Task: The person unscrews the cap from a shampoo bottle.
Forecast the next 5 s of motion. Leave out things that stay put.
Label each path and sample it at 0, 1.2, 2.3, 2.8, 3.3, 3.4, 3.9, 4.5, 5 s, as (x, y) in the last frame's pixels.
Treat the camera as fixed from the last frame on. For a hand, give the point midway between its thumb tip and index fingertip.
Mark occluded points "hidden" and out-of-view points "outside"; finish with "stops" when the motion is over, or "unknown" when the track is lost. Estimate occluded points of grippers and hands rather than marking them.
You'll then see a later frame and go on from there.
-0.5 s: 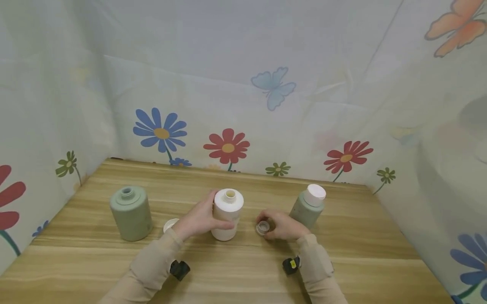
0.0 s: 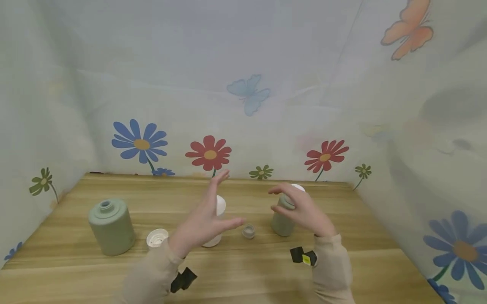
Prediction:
slim green shampoo bottle: (284, 217) (288, 214) (273, 239) stops
tall white bottle cap: (298, 189) (296, 194) (294, 223) (292, 223) (293, 227) (293, 226) (293, 231) (293, 229) (292, 227)
left hand: (233, 193) (286, 208) (274, 237) (272, 237) stops
right hand: (264, 199) (285, 190) (282, 222) (281, 221) (281, 224) (281, 221) (282, 230) (282, 226) (280, 220)

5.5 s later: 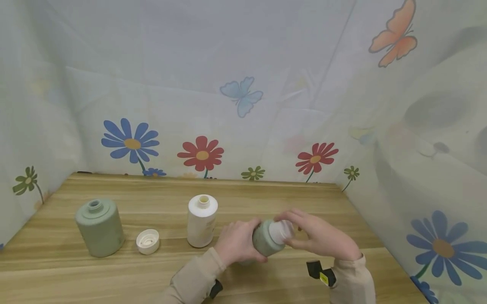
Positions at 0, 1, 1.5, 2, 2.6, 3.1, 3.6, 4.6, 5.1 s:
slim green shampoo bottle: (263, 241) (262, 240) (261, 240) (261, 240) (261, 242) (261, 243) (263, 243) (285, 225) (291, 224)
tall white bottle cap: (282, 231) (281, 230) (279, 227) (281, 230) (281, 231) (280, 231) (294, 228) (315, 225) (315, 236)
left hand: (261, 240) (260, 240) (260, 239) (259, 240) (259, 242) (259, 242) (260, 242) (285, 218) (290, 217)
right hand: (273, 229) (276, 229) (272, 222) (271, 227) (273, 230) (269, 227) (282, 228) (305, 222) (307, 232)

